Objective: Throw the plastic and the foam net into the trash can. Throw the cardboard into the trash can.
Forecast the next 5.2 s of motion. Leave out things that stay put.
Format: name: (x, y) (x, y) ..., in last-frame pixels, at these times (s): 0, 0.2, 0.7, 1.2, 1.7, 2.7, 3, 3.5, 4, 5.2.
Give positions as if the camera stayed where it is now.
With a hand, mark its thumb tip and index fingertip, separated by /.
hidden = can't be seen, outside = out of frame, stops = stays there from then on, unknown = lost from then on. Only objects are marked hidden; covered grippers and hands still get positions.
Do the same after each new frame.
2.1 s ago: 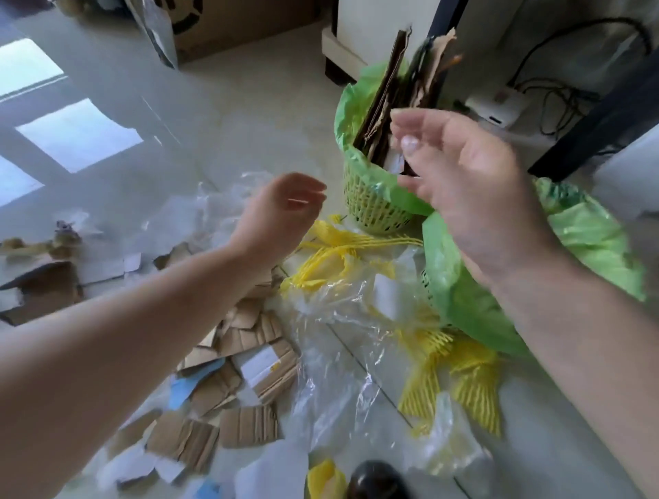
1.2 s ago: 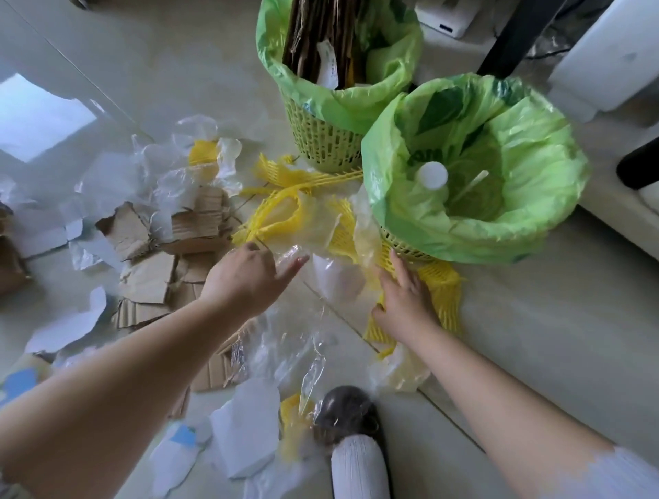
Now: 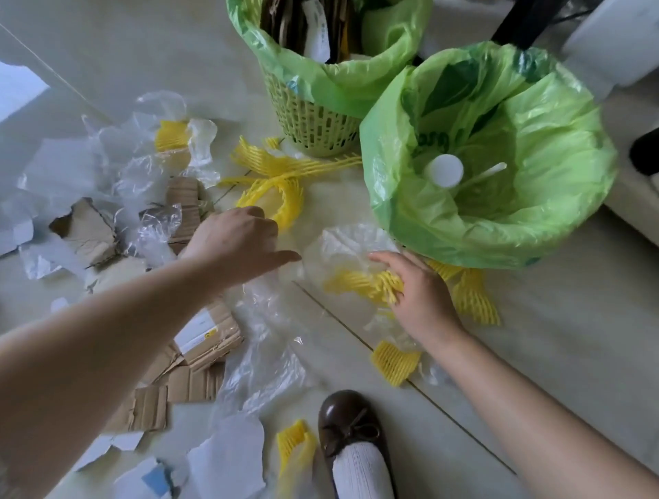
clear plastic wrap with white piece: (273, 283) (273, 269) (263, 286) (291, 268) outside (430, 192) (431, 155) (531, 92) (424, 168) (416, 177)
bunch of yellow foam net and plastic: (373, 286) (425, 342) (401, 382) (499, 365) hidden (479, 153) (520, 140) (553, 111) (468, 125) (489, 168)
curved yellow foam net strip: (273, 196) (275, 192) (249, 223) (247, 243) (245, 263) stops
long tapered yellow foam net: (278, 165) (278, 165) (279, 191) (283, 206) (287, 221) stops
left hand: (298, 251)/(270, 245) (283, 246)/(283, 244) (270, 266)/(288, 238) (323, 232)/(316, 228) unknown
right hand: (390, 291)/(371, 256) (439, 313)/(440, 322) (395, 377)/(404, 357) (453, 333)/(470, 340) outside (488, 145)/(477, 146) (496, 128)/(488, 96) (557, 245)/(539, 104) (502, 123)/(507, 138) (177, 364)/(164, 337)

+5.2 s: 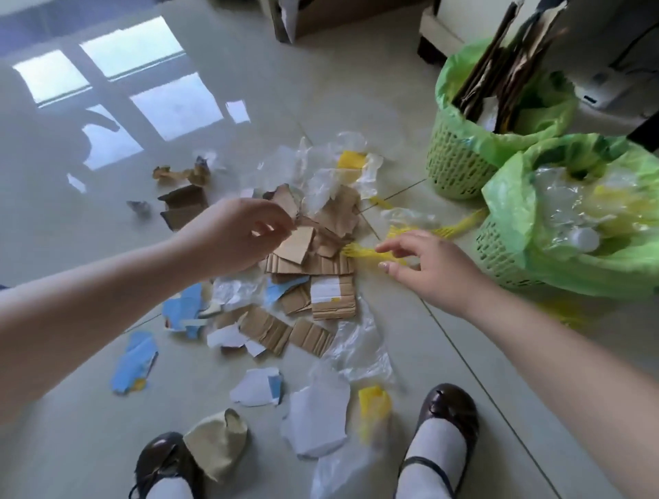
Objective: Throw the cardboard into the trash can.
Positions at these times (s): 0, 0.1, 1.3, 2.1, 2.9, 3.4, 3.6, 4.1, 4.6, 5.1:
tan torn cardboard pieces: (295, 244) (295, 244) (293, 238) (277, 200) (280, 222) (203, 205) (204, 238) (210, 241) (196, 242) (105, 201)
large brown folded cardboard pieces: (338, 214) (338, 214) (329, 218) (328, 224) (343, 216) (310, 216) (317, 283) (314, 285) (303, 293) (298, 224)
left hand: (286, 232)/(299, 232) (256, 252)/(267, 250) (285, 245)/(299, 231) (278, 201)/(272, 203) (276, 226)/(273, 223) (210, 209)/(210, 203) (208, 242)/(208, 239) (213, 244)/(211, 237) (202, 239)/(195, 233) (125, 199)/(123, 183)
right hand: (381, 266)/(372, 252) (360, 280)/(356, 270) (331, 249)/(342, 248) (317, 235)/(350, 228) (336, 215)/(357, 213) (307, 220)/(307, 214) (313, 279)/(314, 270) (314, 278)/(309, 257) (305, 292)/(310, 238) (295, 223)/(307, 206)

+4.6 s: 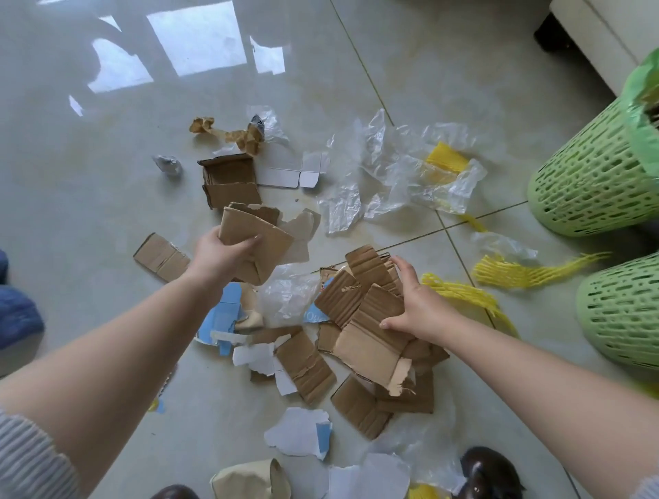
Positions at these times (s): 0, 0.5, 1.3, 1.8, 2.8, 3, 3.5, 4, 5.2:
tan torn cardboard pieces: (255, 242) (212, 203) outside outside outside hidden hidden hidden hidden
large brown folded cardboard pieces: (373, 324) (443, 270) outside outside outside outside hidden hidden hidden
blue biscuit carton piece with cardboard: (317, 312) (317, 312) (317, 312) (317, 312) (317, 312) (317, 312) (317, 312) (317, 312) (416, 327)
brown corrugated cardboard pieces: (305, 365) (305, 365) (305, 365) (305, 365) (305, 365) (305, 365) (305, 365) (305, 365) (333, 316)
left hand: (259, 234)/(248, 224) (216, 200)/(219, 171) outside outside outside (649, 128)/(640, 125) outside (296, 279)/(298, 254) (332, 336)/(324, 330)
right hand: (378, 325)/(390, 254) (451, 272)/(467, 246) outside outside outside outside outside (382, 299)/(374, 285) (407, 326)/(410, 324)

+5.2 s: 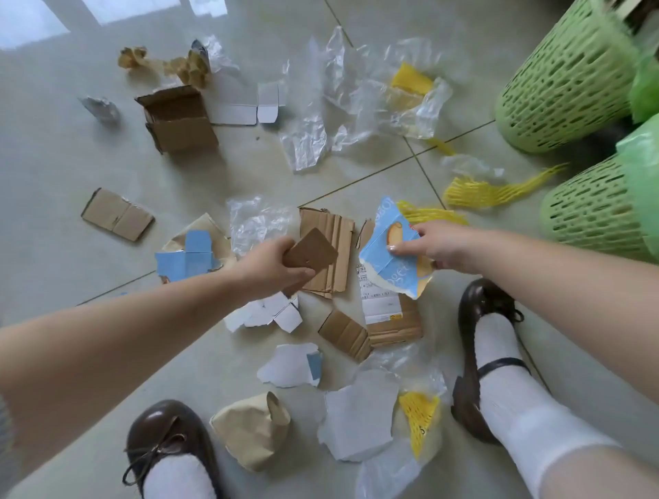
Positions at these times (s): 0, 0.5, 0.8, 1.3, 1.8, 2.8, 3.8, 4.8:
blue biscuit carton piece with cardboard: (394, 250) (386, 269) (387, 263) (402, 222) (349, 273) (337, 289) (318, 319) (291, 357)
brown corrugated cardboard pieces: (311, 253) (330, 244) (335, 244) (305, 215) (261, 305) (262, 307) (144, 290) (181, 288)
cardboard piece with white label: (389, 311) (394, 318) (398, 311) (393, 269) (364, 323) (366, 337) (360, 366) (345, 390)
blue carton piece with flaps: (187, 259) (187, 259) (187, 259) (187, 259) (187, 259) (187, 259) hidden (182, 242)
left hand: (313, 270)/(304, 265) (330, 248)/(316, 250) (335, 242)/(321, 241) (307, 211)/(304, 202) (256, 314)/(254, 312) (263, 312)/(257, 296) (168, 281)/(166, 273) (191, 284)/(184, 276)
right hand: (385, 252)/(388, 250) (384, 266)/(401, 251) (389, 258)/(404, 242) (400, 213)/(398, 209) (346, 265)/(360, 246) (334, 289)/(347, 272) (304, 321)/(305, 314) (289, 354)/(293, 332)

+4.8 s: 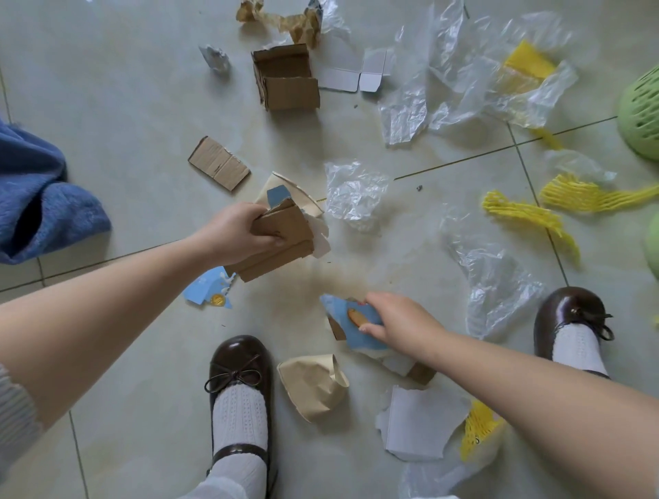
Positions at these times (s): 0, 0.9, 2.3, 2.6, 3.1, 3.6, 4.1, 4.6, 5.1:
blue biscuit carton piece with cardboard: (357, 324) outside outside outside hidden hidden hidden hidden hidden
brown corrugated cardboard pieces: (276, 240) outside outside outside hidden hidden hidden hidden hidden
cardboard piece with white label: (407, 365) outside hidden hidden hidden hidden hidden hidden hidden
blue carton piece with flaps: (278, 198) outside hidden hidden hidden hidden hidden hidden hidden
torn blue carton scrap: (209, 287) (209, 287) (209, 287) (209, 287) (209, 287) (209, 287) (209, 287) (223, 264) (233, 161)
crushed beige paper cup: (313, 385) (313, 385) (313, 385) (313, 385) (313, 385) (313, 385) (313, 385) (302, 372) (277, 190)
left hand: (282, 239)/(275, 230) outside outside outside outside (482, 86)/(486, 76) (220, 261)/(216, 245) (224, 281)/(210, 256) (225, 177)/(222, 161)
right hand: (358, 321)/(363, 302) outside outside outside outside (622, 101)/(600, 69) (322, 369)/(322, 328) (314, 377)/(307, 348) (271, 188)/(285, 188)

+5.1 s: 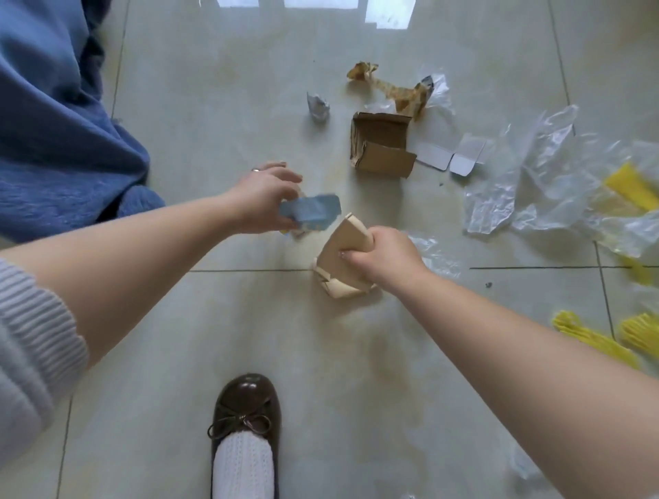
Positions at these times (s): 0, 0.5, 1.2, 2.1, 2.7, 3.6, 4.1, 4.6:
torn blue carton scrap: (309, 211) (310, 221) (370, 109) (365, 150) (454, 364) outside (613, 417) outside
crushed beige paper cup: (345, 252) (333, 260) (479, 129) (458, 164) (650, 359) (621, 474) outside outside
flattened beige paper cup: (340, 283) (340, 283) (456, 152) (453, 192) (628, 413) outside outside outside
small open cardboard box: (381, 145) (381, 145) (381, 145) (368, 186) (442, 421) outside (583, 490) outside
white carton panel with flaps: (445, 150) (445, 150) hidden (428, 136) (602, 303) (623, 412) outside outside
left hand: (298, 225)/(297, 207) (290, 220)/(301, 198) (358, 120)/(353, 108) (354, 156)/(346, 144) (436, 372)/(466, 314) outside (584, 413)/(589, 416) outside
right hand: (342, 250)/(353, 251) (336, 251)/(343, 246) (472, 123)/(480, 117) (454, 154)/(458, 148) (649, 354)/outside (631, 468)/(647, 465) outside outside

